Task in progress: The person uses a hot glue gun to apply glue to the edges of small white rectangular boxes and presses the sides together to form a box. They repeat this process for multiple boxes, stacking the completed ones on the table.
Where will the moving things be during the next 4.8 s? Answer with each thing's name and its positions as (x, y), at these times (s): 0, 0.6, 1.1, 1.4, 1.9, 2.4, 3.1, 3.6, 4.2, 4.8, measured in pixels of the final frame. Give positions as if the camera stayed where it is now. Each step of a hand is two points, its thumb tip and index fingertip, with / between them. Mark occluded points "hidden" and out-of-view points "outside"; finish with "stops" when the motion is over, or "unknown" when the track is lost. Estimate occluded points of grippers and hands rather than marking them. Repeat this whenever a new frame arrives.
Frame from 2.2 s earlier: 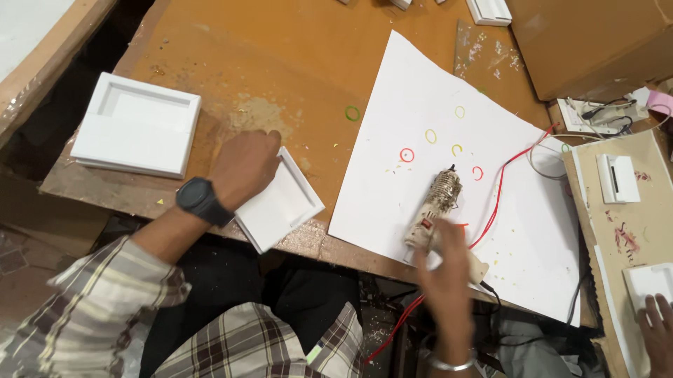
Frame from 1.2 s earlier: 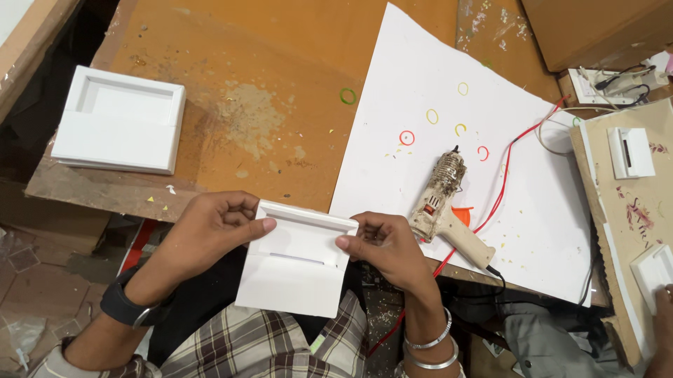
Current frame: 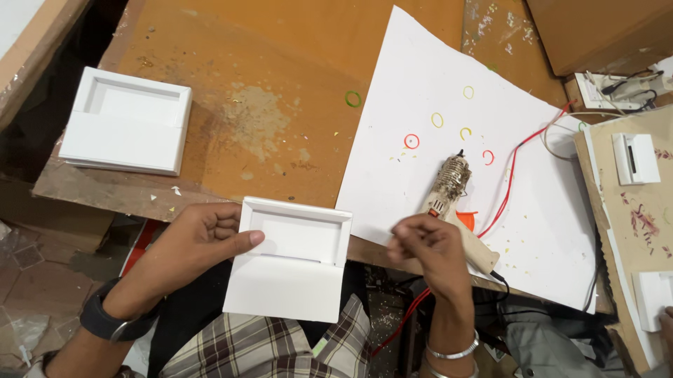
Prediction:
white rectangular box: (288, 260) (299, 265) (301, 283) (303, 286) (306, 288) (307, 303) (304, 314) (290, 310) (289, 313) (283, 287)
left hand: (259, 235)/(261, 235) (267, 247)/(257, 251) (274, 244)/(252, 266) (281, 251)/(259, 268) (313, 279)/(312, 256) (299, 272)/(303, 257) (277, 251)/(295, 257) (265, 251)/(276, 250) (272, 264)/(286, 252) (253, 223)/(271, 232)
right hand: (398, 230)/(391, 229) (357, 247)/(359, 225) (357, 256)/(352, 241) (352, 274)/(356, 242) (329, 276)/(337, 255) (353, 277)/(354, 257) (377, 259)/(365, 244) (393, 252)/(387, 272) (374, 244)/(371, 253) (333, 285)/(359, 294)

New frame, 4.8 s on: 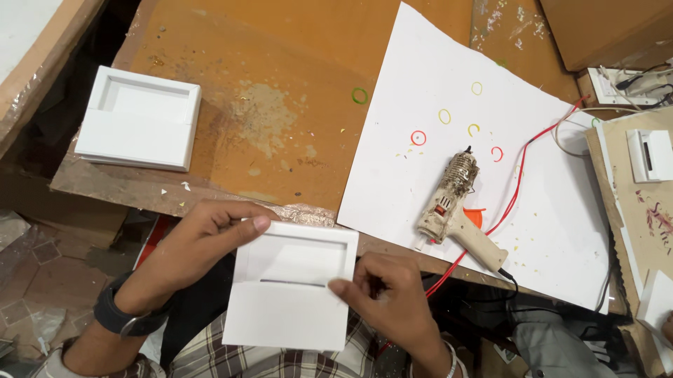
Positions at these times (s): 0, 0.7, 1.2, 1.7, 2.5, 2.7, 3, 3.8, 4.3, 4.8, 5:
white rectangular box: (291, 286) (286, 293) (287, 292) (288, 287) (296, 277) (305, 274) (317, 266) (336, 272) (311, 272) (303, 275) (303, 281)
left hand: (264, 222)/(281, 230) (259, 223)/(278, 230) (261, 226)/(279, 234) (262, 224)/(276, 228) (269, 219)/(281, 221) (265, 209)/(289, 214) (277, 240)/(295, 228) (285, 252)/(313, 236) (271, 245)/(293, 232) (264, 243)/(285, 232) (266, 245)/(288, 240)
right hand: (340, 285)/(366, 295) (413, 237)/(406, 238) (373, 266)/(375, 284) (364, 256)/(356, 275) (347, 263)/(343, 256) (358, 257)/(353, 257) (368, 252)/(367, 257) (381, 252)/(376, 260) (383, 248)/(368, 264) (392, 263)/(395, 275) (365, 301)/(382, 237)

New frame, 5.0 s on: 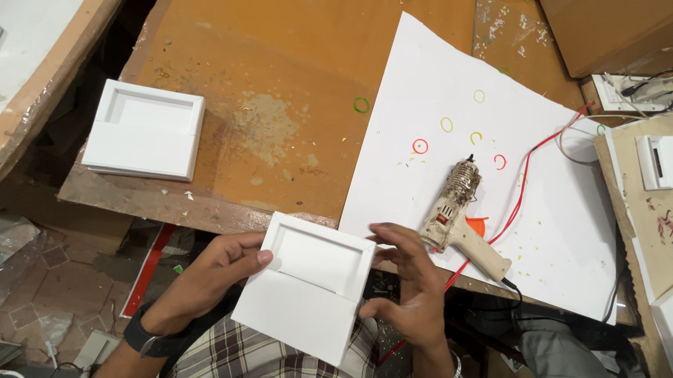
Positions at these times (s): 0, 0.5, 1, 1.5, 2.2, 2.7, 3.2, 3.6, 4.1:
white rectangular box: (305, 287) (299, 298) (302, 294) (301, 297) (301, 300) (309, 279) (327, 291) (309, 299) (291, 315)
left hand: (268, 252)/(290, 246) (269, 261)/(292, 255) (267, 259)/(290, 252) (266, 264)/(287, 251) (265, 265)/(287, 253) (274, 276)/(280, 248) (309, 303)/(305, 274) (305, 307)/(305, 287) (274, 250)/(296, 267)
right hand: (366, 307)/(382, 242) (369, 258)/(367, 252) (354, 276)/(370, 240) (371, 251)/(363, 253) (372, 263)/(364, 257) (356, 270)/(360, 246) (329, 302)/(355, 260) (327, 300)/(333, 283) (365, 287)/(341, 258)

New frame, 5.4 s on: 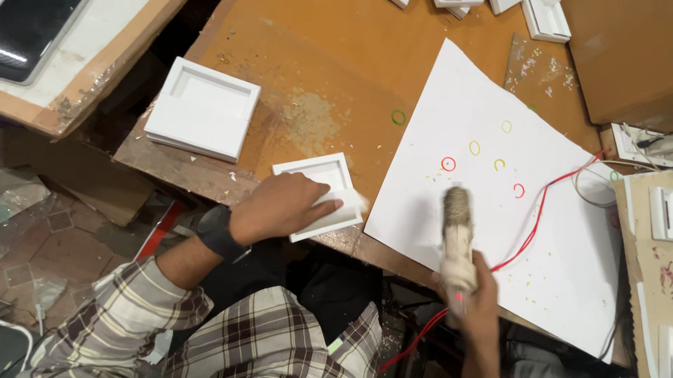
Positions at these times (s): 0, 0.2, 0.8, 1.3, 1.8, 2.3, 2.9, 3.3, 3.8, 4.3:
white rectangular box: (321, 194) (321, 193) (322, 195) (322, 196) (327, 192) (326, 197) (318, 195) (311, 195) stops
hot glue gun: (457, 252) (424, 274) (405, 254) (413, 274) (360, 278) (375, 291) (453, 265) (452, 232) stops
left hand: (336, 207)/(314, 205) (335, 213)/(310, 207) (329, 192)/(304, 206) (330, 193)/(305, 205) (329, 193)/(305, 203) (328, 193)/(305, 203) (324, 225)/(312, 206) (303, 238)/(315, 204) (299, 258)/(298, 217) (297, 257)/(294, 210)
right hand: (439, 277)/(453, 251) (408, 300)/(404, 272) (394, 283)/(382, 269) (401, 305)/(393, 295) (353, 309)/(344, 294) (372, 323)/(369, 305) (440, 295)/(438, 271) (441, 264)/(464, 232) (304, 267)/(325, 214) (319, 259)/(345, 209)

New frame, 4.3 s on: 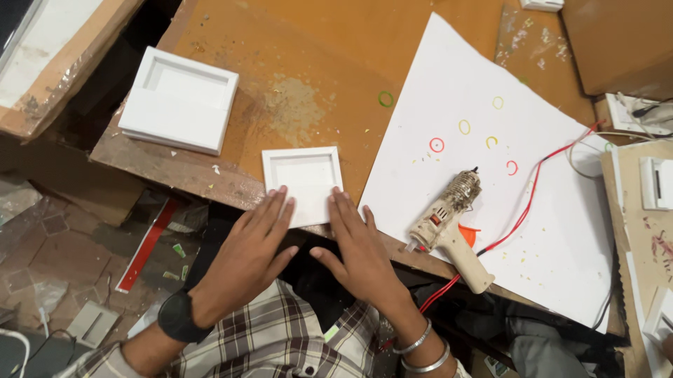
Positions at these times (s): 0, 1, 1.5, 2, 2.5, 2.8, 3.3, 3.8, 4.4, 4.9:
white rectangular box: (304, 187) (187, 95) (170, 96) stops
hot glue gun: (447, 217) (447, 217) (447, 217) (447, 217) (451, 222) (452, 222) (441, 226) (443, 226) (454, 215) (462, 216)
white rectangular box: hidden outside outside outside outside outside outside outside outside (366, 163)
left hand: (291, 248)/(285, 200) (120, 100)/(129, 85) (126, 108)/(124, 93) (242, 167)/(237, 140) (354, 197)/(363, 179) (416, 100)/(421, 74) outside outside outside (315, 196)/(340, 181)
right hand: (314, 249)/(338, 197) (336, 247)/(345, 212) (339, 244)/(344, 231) (376, 249)/(385, 253) (443, 255)/(475, 222) (442, 254)/(471, 224) (431, 266)/(455, 228) (427, 263)/(454, 227) (436, 253)/(464, 218) (445, 252)/(475, 223)

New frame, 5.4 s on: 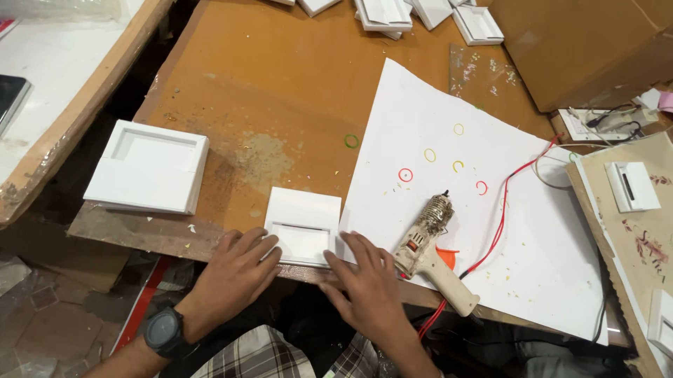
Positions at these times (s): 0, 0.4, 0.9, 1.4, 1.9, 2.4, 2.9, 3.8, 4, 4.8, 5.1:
hot glue gun: (426, 244) (426, 244) (426, 244) (426, 244) (426, 244) (426, 246) (433, 250) (382, 292) (382, 292) (405, 301) (422, 294)
white rectangular box: (303, 226) (301, 227) (301, 229) (307, 234) (309, 230) (292, 215) (292, 213) (290, 212) (291, 212) (293, 215) (282, 210)
left hand: (277, 272)/(277, 251) (273, 272)/(274, 259) (280, 272)/(278, 250) (278, 242)/(265, 225) (280, 236)/(275, 210) (305, 249)/(294, 234) (303, 255)/(299, 249) (298, 248)/(299, 249) (297, 249)/(299, 249) (283, 252)/(282, 239) (312, 240)/(303, 241)
right hand: (331, 285)/(338, 256) (326, 273)/(328, 259) (326, 268)/(334, 249) (339, 242)/(347, 236) (366, 258)/(368, 246) (442, 282)/(460, 281) (424, 278)/(437, 251) (379, 323)/(362, 306) (379, 324)/(363, 309) (403, 336)/(379, 311) (416, 328)/(396, 305)

